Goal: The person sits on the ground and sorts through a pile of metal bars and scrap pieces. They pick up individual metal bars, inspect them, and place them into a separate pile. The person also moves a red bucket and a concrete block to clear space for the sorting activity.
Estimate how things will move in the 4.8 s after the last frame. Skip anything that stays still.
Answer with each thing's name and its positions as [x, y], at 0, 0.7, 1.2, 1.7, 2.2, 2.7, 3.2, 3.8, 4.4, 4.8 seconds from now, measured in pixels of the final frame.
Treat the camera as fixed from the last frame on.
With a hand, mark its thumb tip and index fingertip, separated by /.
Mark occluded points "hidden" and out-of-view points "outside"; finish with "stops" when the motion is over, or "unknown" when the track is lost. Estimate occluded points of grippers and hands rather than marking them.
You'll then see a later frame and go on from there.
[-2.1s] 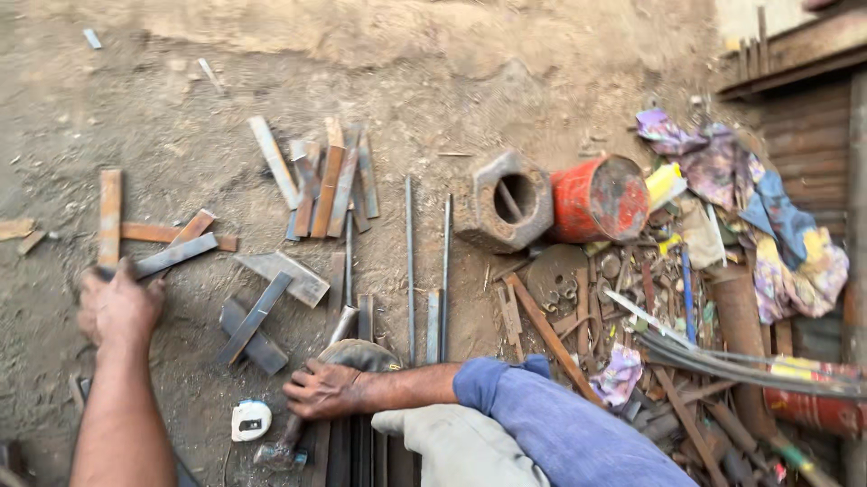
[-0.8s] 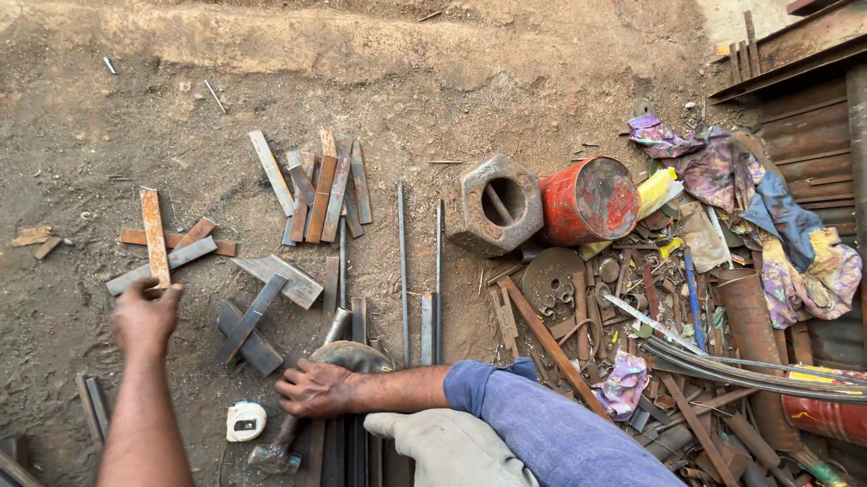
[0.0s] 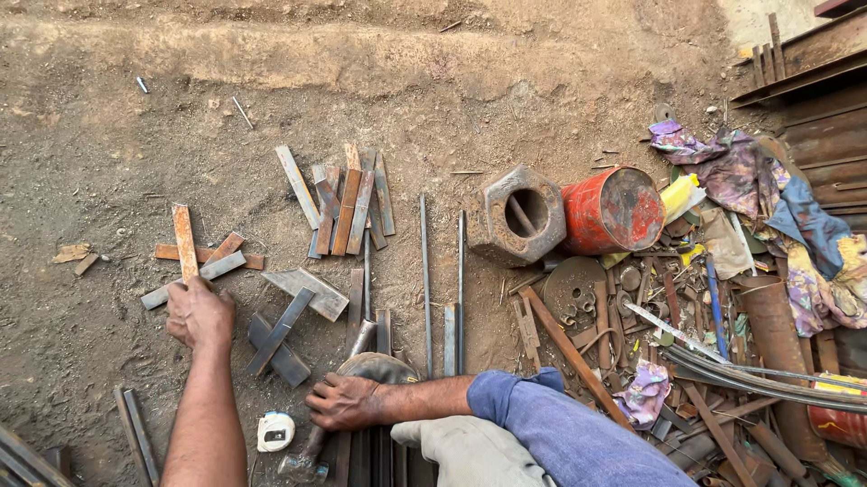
rusty flat metal bar: [186, 246] [185, 247] [272, 322] [296, 337] [299, 332] [295, 329] [296, 329] [291, 331] [280, 332] [282, 333]
left hand: [231, 296]/[204, 292] [187, 288]/[188, 285] [237, 367]/[234, 360] [266, 375]/[250, 376] [274, 380]/[251, 371] [277, 375]/[256, 366] [279, 377]/[255, 369] [281, 380]/[255, 372] [276, 375]/[246, 371] [278, 376]/[233, 375]
right hand: [329, 420]/[319, 411] [326, 414]/[316, 405] [327, 331]/[326, 304] [339, 330]/[331, 296] [341, 334]/[336, 289] [341, 339]/[339, 285] [346, 340]/[337, 285] [342, 343]/[333, 289] [332, 341]/[321, 287] [334, 340]/[326, 288]

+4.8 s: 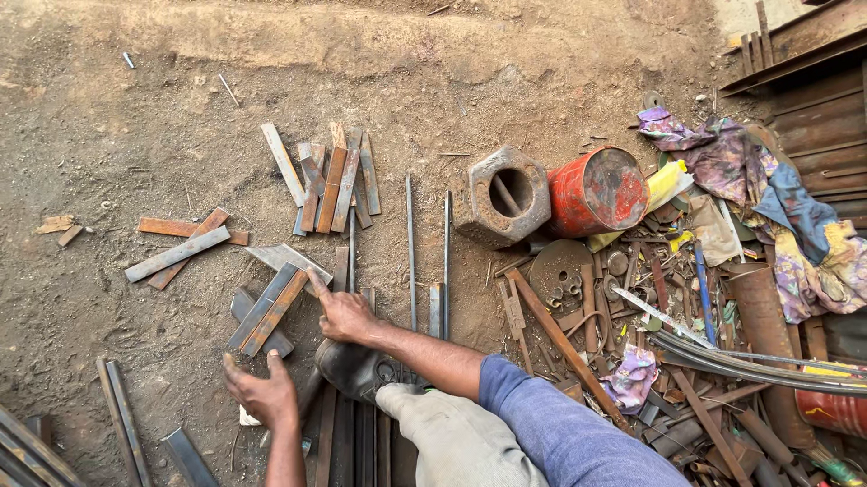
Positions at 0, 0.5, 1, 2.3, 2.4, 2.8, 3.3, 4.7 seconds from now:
rusty flat metal bar: [275, 313] [277, 305] [277, 305] [286, 316] [288, 309] [291, 315] [295, 317] [342, 223]
left hand: [273, 355]/[226, 354] [295, 352]/[258, 327] [299, 349]/[262, 325] [307, 351]/[281, 328] [308, 348]/[279, 326] [297, 349]/[255, 346] [290, 354]/[267, 360] [221, 273]/[215, 230]
right hand: [328, 320]/[319, 268] [318, 312]/[314, 282] [312, 317]/[310, 305] [311, 307]/[311, 308] [328, 314]/[326, 314] [341, 301]/[326, 282] [343, 303]/[327, 270] [311, 395]/[295, 377]

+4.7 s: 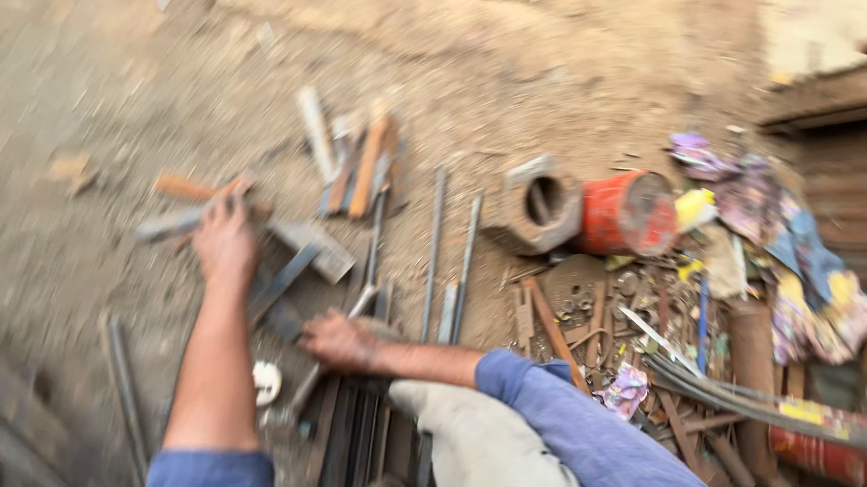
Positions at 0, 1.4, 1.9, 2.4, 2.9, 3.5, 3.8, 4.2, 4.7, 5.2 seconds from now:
grey flat metal bar: [187, 221] outside outside [63, 467] [210, 418] [219, 438] [224, 424] [286, 329] [305, 392] [326, 397]
left hand: [241, 233]/[238, 188] outside outside outside outside outside outside [234, 417]/[215, 408] [269, 422]/[253, 427] [297, 410]/[292, 412]
right hand: [322, 366]/[307, 347] [446, 260]/[432, 258] outside outside [545, 68]/[506, 51] [330, 288]/[293, 286] [274, 325]/[233, 329] outside [445, 287]/[426, 283] [387, 356]/[373, 338]

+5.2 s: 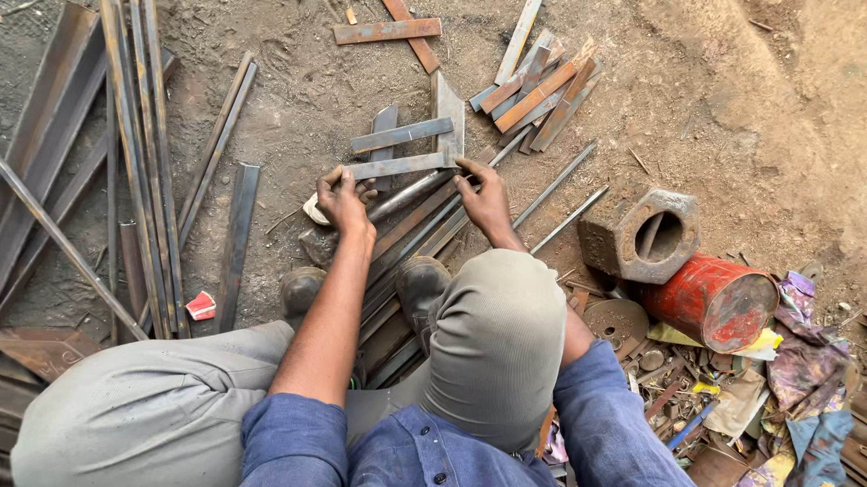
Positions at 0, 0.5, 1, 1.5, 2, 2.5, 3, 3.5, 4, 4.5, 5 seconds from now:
grey flat metal bar: [392, 166] [402, 165] [403, 162] [405, 165] [407, 162] [406, 162] [410, 159] [408, 157] [410, 160] stops
left hand: [345, 172]/[340, 170] [362, 181]/[353, 170] [365, 185]/[354, 172] [368, 186]/[358, 174] [398, 188]/[385, 161] [398, 203]/[405, 164] [393, 207]/[404, 164] [394, 200]/[401, 163] [389, 200]/[402, 165] stops
right hand: [457, 179]/[457, 157] [447, 183]/[452, 157] [449, 179]/[454, 152] [451, 181]/[455, 154] [442, 164]/[435, 151] [426, 156]/[426, 151] [443, 185]/[445, 185] [443, 190]/[424, 158] [443, 200]/[419, 155] [433, 167]/[428, 162] [422, 153]/[422, 152]

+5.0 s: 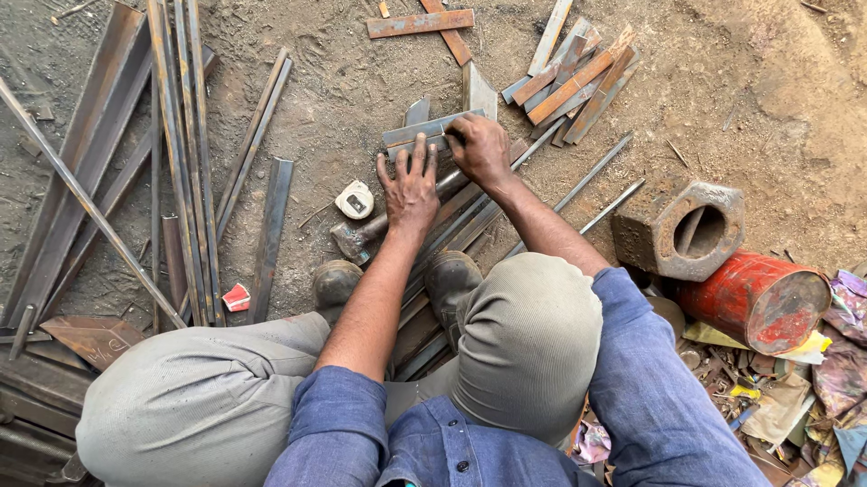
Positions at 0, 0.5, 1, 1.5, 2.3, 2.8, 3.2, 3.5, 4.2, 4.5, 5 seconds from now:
grey flat metal bar: [435, 145] [436, 142] [433, 145] [435, 151] [542, 35] stops
rusty brown flat metal bar: [420, 23] [420, 23] [420, 23] [420, 23] [420, 23] outside outside [425, 54] [423, 88] [428, 84] [423, 96]
left hand: [410, 182]/[430, 149] [410, 180]/[428, 146] [410, 170]/[386, 154] [411, 165]/[381, 150] [433, 37]/[422, 28] outside outside [420, 59]/[419, 44] [421, 102]/[420, 81] [425, 97]/[420, 81] [419, 100]/[415, 92]
right hand: [450, 132]/[451, 132] [477, 187]/[473, 184] [480, 183]/[485, 137] [472, 186]/[488, 140] [622, 163]/[616, 157] [617, 155]/[613, 146] [605, 153]/[599, 138] [609, 146]/[599, 138] [594, 148]/[587, 140] [587, 162]/[589, 147] [597, 160]/[593, 154]

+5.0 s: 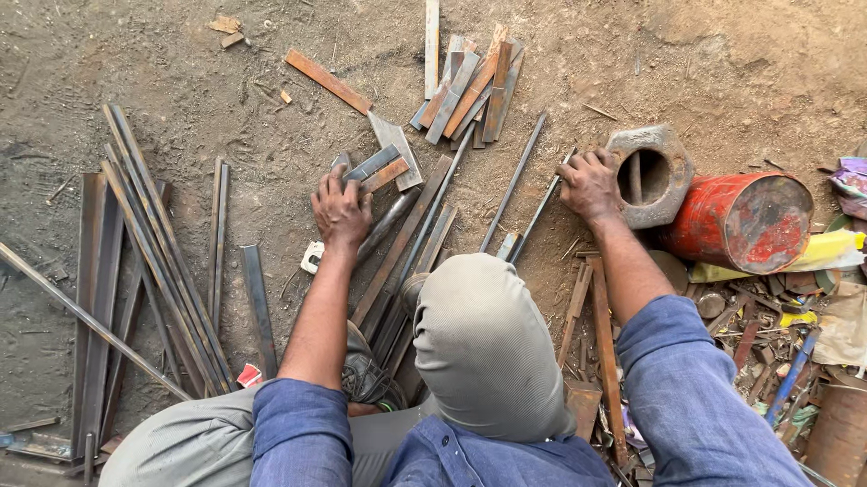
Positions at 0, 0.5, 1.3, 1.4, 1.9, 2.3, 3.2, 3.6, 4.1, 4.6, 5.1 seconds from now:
rusty brown flat metal bar: [371, 184] [375, 180] [368, 183] [368, 181] [373, 181] [377, 181] [414, 166] [472, 113] stops
left hand: [365, 192]/[357, 187] [376, 196]/[350, 160] [356, 196]/[350, 187] [351, 196]/[349, 187] [349, 197]/[356, 188] [353, 196]/[356, 189] [404, 180]/[400, 177] [437, 140]/[424, 147] [374, 108]/[348, 122] [359, 109]/[347, 122] [363, 120]/[337, 130]
right hand: [565, 176]/[560, 171] [573, 171]/[566, 166] [372, 175]/[368, 172] [369, 173]/[368, 171] [362, 177]/[364, 171] [430, 204]/[425, 201] [562, 165]/[562, 163] stops

